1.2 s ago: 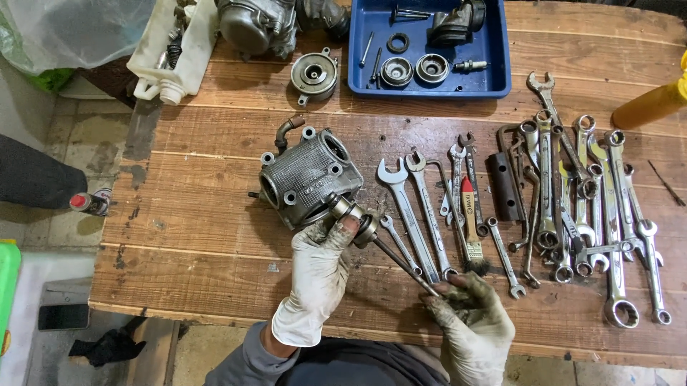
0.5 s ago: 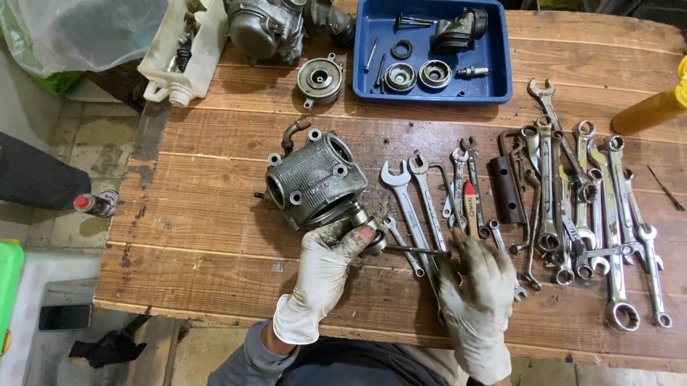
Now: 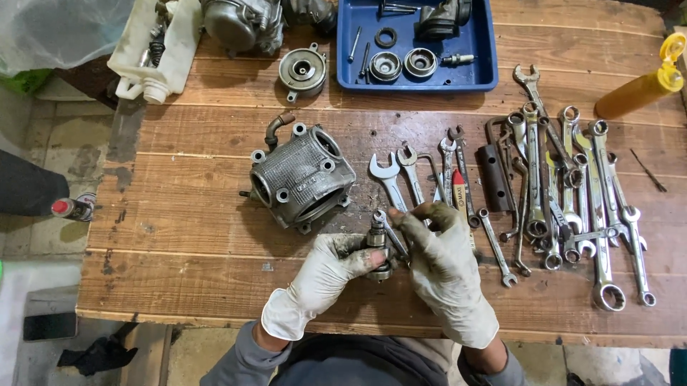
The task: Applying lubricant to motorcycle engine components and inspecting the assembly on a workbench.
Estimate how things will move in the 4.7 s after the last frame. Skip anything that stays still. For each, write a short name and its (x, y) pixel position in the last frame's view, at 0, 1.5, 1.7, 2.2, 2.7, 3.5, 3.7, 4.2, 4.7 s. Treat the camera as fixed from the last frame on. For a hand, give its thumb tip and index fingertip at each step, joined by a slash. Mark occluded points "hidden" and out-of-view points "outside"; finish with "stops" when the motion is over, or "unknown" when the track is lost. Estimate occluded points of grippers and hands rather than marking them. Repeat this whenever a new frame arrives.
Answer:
short steel camshaft with bearings: (378, 253) (352, 167) (348, 61) (359, 39) (373, 21) (355, 31) stops
thin dark metal rod tool: hidden (386, 261) (397, 262) (476, 229) (492, 231) (478, 228) stops
left hand: (394, 254)/(392, 247) (361, 178)/(359, 178) (359, 65)/(350, 84) (379, 24)/(361, 7) (387, 1)/(354, 2) (246, 193)/(248, 145) (231, 172)/(251, 139) (251, 153)/(258, 129) (240, 173)/(250, 141)
right hand: (415, 233)/(387, 214) (443, 272)/(417, 236) (453, 283)/(434, 237) (497, 268)/(516, 236) (495, 260)/(531, 234) (376, 300)/(384, 252) (347, 302)/(354, 251) (295, 240)/(320, 186) (322, 229)/(327, 181)

